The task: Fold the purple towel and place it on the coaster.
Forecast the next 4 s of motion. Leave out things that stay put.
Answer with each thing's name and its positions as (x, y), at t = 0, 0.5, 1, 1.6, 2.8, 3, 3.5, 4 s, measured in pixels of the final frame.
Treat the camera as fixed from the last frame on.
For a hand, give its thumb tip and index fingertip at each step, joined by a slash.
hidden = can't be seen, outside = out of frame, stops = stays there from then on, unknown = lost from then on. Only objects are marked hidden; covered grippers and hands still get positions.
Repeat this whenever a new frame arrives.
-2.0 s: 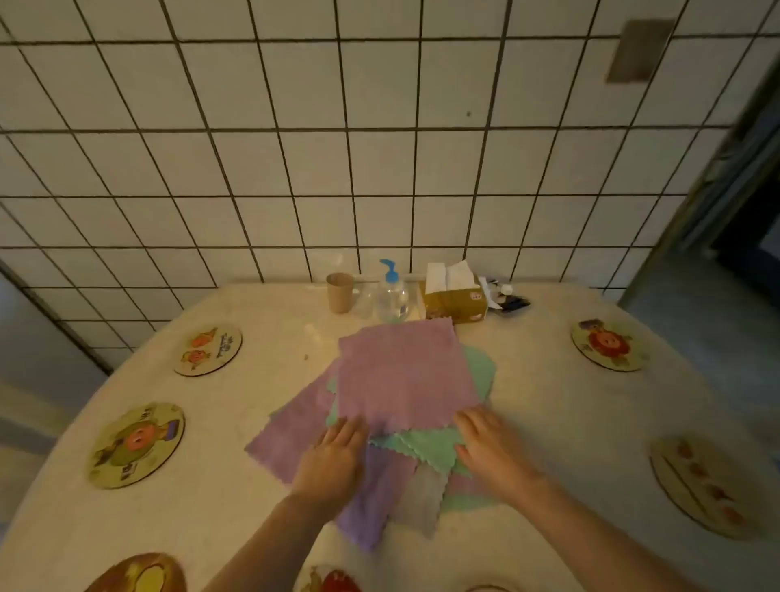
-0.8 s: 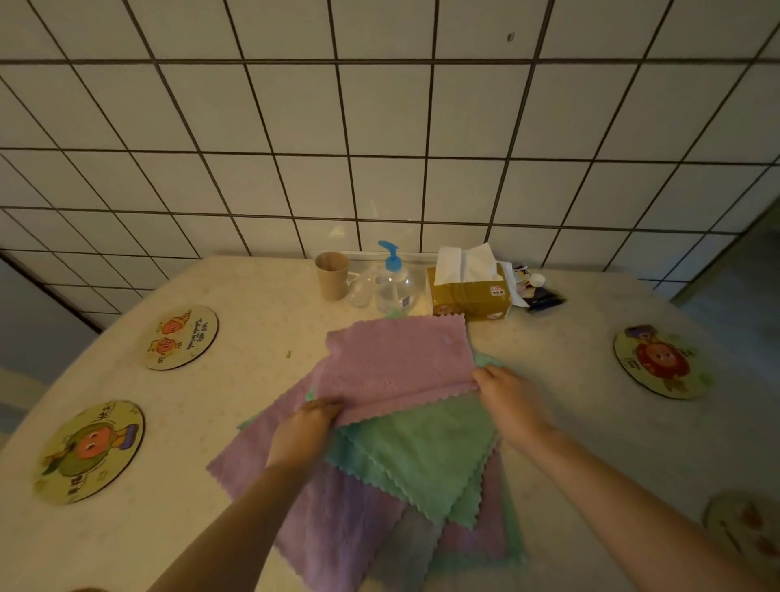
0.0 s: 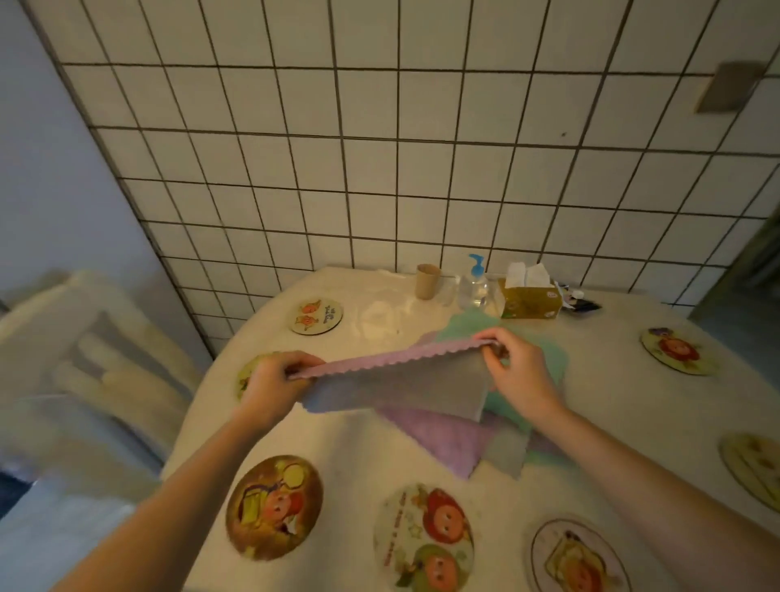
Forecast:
purple towel with gray back: (402, 380) (288, 509) (298, 474) (300, 453) (288, 458) (284, 449) (295, 417) (299, 412)
left hand: (315, 379)/(328, 370) (197, 445)/(208, 451) (232, 418)/(228, 426) (230, 408)/(231, 406) (230, 551)/(236, 546) (226, 520)/(233, 522) (224, 427)/(225, 420) (229, 406)/(232, 413)
right hand: (485, 348)/(474, 339) (392, 423)/(392, 432) (366, 397)/(372, 405) (366, 381)/(367, 384) (390, 551)/(371, 533) (368, 513)/(361, 501) (358, 390)/(354, 387) (356, 386)/(356, 386)

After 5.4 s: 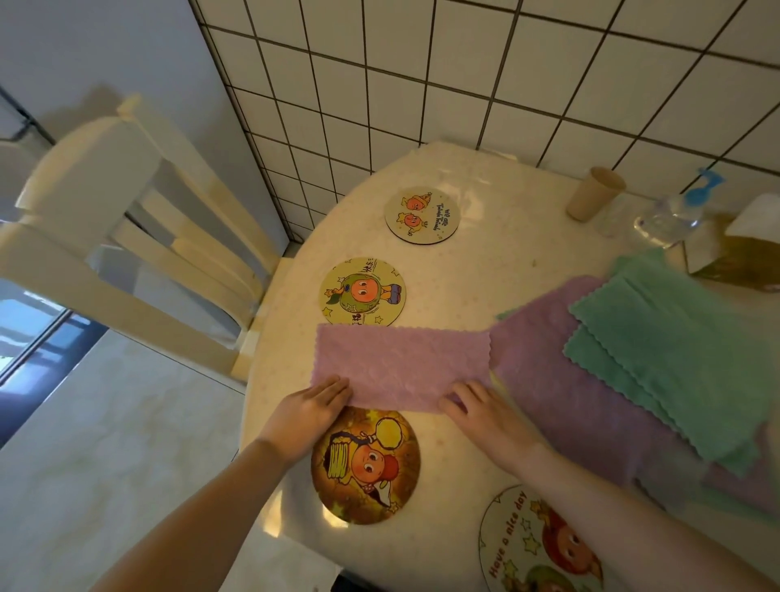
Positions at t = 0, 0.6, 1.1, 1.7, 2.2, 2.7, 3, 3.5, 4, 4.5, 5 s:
purple towel with gray back: (402, 366) (404, 427) (396, 472) (381, 414) (379, 416) (380, 419) (381, 418) (382, 354) (406, 232) (426, 208) (426, 210)
left hand: (321, 439)/(342, 401) (393, 496)/(404, 460) (369, 547)/(387, 504) (345, 412)/(354, 432) (339, 423)/(344, 445) (357, 443)/(337, 444) (360, 450)/(347, 446) (347, 372)/(333, 368) (369, 215)/(365, 212) (400, 188)/(395, 184) (388, 193)/(388, 179)
right hand: (494, 446)/(455, 412) (438, 540)/(402, 508) (470, 509)/(418, 487) (407, 407)/(421, 418) (405, 396)/(418, 408) (386, 372)/(381, 347) (383, 380)/(391, 357) (412, 327)/(409, 316) (448, 232)/(447, 228) (458, 218)/(461, 217) (485, 243)/(484, 238)

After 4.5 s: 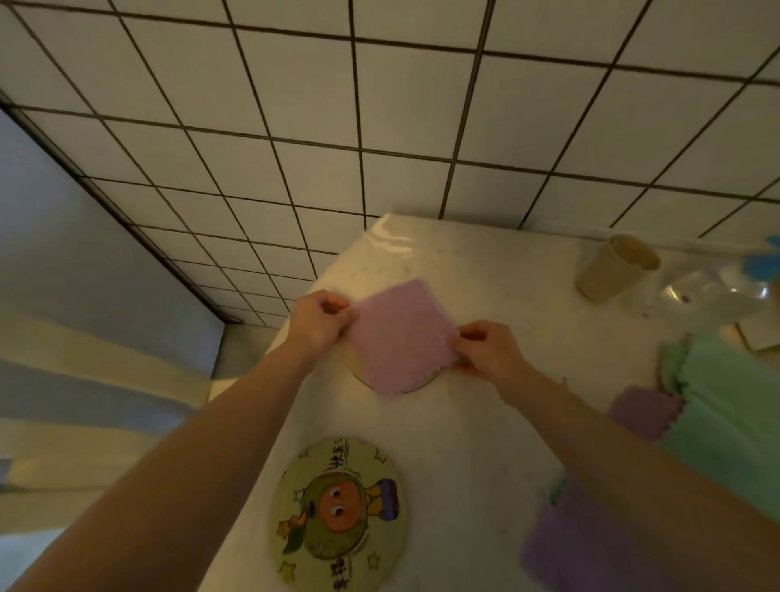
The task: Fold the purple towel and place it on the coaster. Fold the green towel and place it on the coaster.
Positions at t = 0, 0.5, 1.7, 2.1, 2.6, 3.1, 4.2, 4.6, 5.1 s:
green towel with pink back: (735, 421) (735, 421) (714, 429) (720, 412) (708, 419) outside outside outside outside
left hand: (356, 311)/(349, 308) (342, 329)/(337, 302) outside (751, 491)/(751, 456) (742, 482)/(766, 439) outside outside outside outside
right hand: (448, 341)/(453, 338) (498, 379)/(493, 368) outside outside outside outside (534, 553)/(535, 551) outside outside

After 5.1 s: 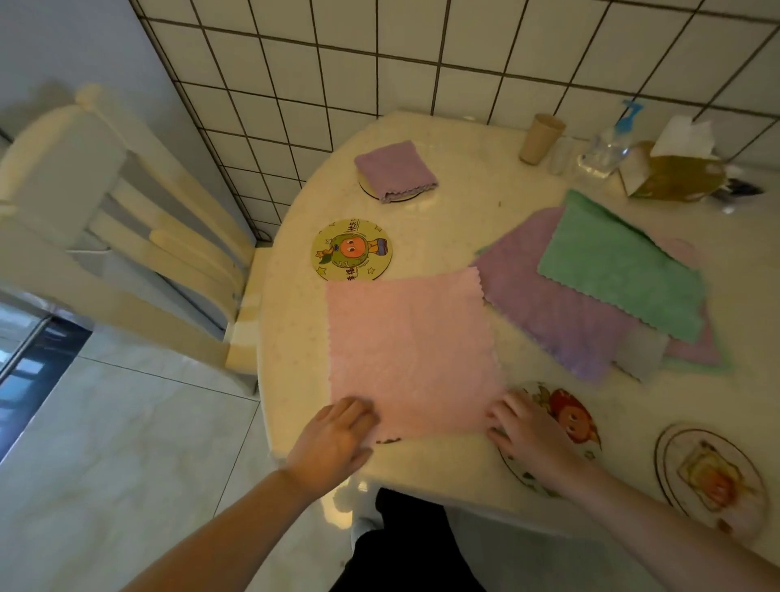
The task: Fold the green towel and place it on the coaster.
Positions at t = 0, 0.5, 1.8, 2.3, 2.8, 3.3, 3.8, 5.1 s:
green towel with pink back: (414, 354) (413, 355) (408, 310) (407, 308) (406, 302) (407, 306) (407, 306) (407, 354)
left hand: (372, 457)/(377, 425) (369, 457)/(373, 427) (337, 288)/(332, 289) (338, 284)/(329, 286) (411, 354)/(419, 332) (362, 373)/(360, 341) (377, 349)/(363, 340) (377, 366)/(380, 379)
right hand: (488, 435)/(492, 423) (527, 434)/(495, 416) (472, 271)/(472, 269) (472, 273)/(471, 271) (470, 331)/(447, 314) (501, 367)/(470, 338) (494, 341)/(470, 329) (438, 357)/(450, 365)

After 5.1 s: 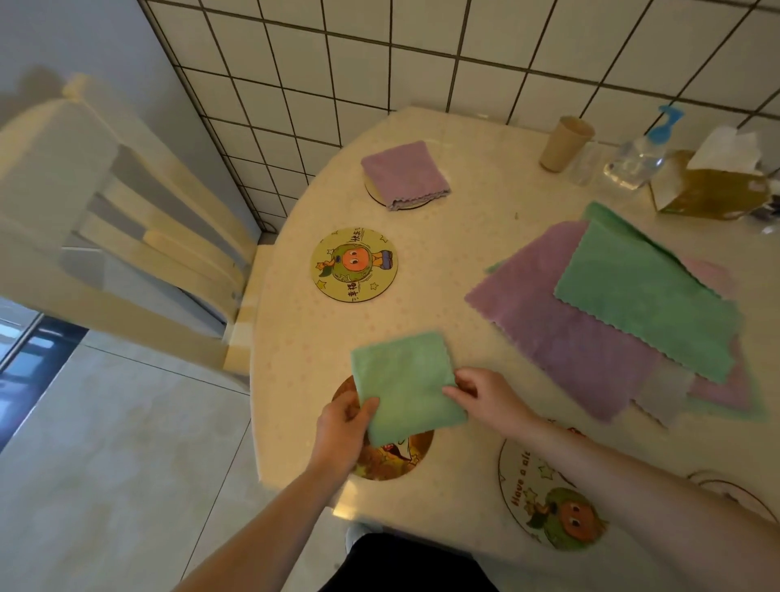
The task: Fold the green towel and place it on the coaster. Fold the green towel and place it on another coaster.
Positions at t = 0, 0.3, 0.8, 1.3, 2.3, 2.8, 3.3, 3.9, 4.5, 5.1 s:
green towel with pink back: (407, 387) (407, 386) (408, 389) (409, 389) (359, 259) stops
green towel with pink back: (648, 290) (648, 290) (648, 290) (648, 290) (648, 290) (648, 290) (648, 290) (634, 286) (637, 264) (654, 235)
left hand: (375, 398)/(377, 413) (373, 397)/(368, 412) (382, 418)/(363, 405) (396, 426)/(374, 418) (322, 246)/(320, 246) (320, 247)/(310, 242) (358, 230)/(360, 223) (571, 320)/(576, 303) (608, 297)/(611, 278) (604, 198)/(632, 169)
right hand: (442, 390)/(453, 398) (441, 385)/(454, 395) (443, 391)/(451, 368) (416, 376)/(417, 336) (397, 262)/(396, 258) (392, 268)/(399, 268) (461, 287)/(460, 284) (679, 391)/(683, 369) (747, 293)/(729, 297) outside

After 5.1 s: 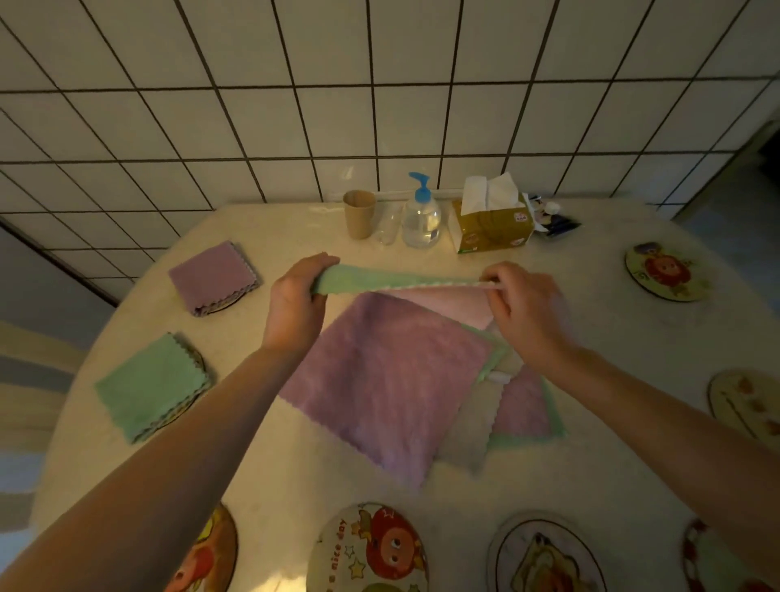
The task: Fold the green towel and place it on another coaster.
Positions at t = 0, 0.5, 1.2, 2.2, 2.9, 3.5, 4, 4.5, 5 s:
green towel with pink back: (420, 290) (308, 421) (284, 536) (278, 516) (280, 509) (272, 490) (284, 469) (283, 467) (286, 461)
left hand: (316, 288)/(331, 258) (133, 483)/(144, 473) (151, 495)/(151, 508) outside outside (154, 549)/(162, 545) (185, 456)/(180, 458) (176, 443)/(172, 451) (167, 458)/(160, 452)
right hand: (495, 288)/(489, 280) (359, 432)/(357, 428) (327, 444)/(327, 454) outside/(316, 591) outside (348, 548)/(329, 544) (338, 433)/(334, 442) (339, 419)/(343, 436) (344, 413)/(351, 414)

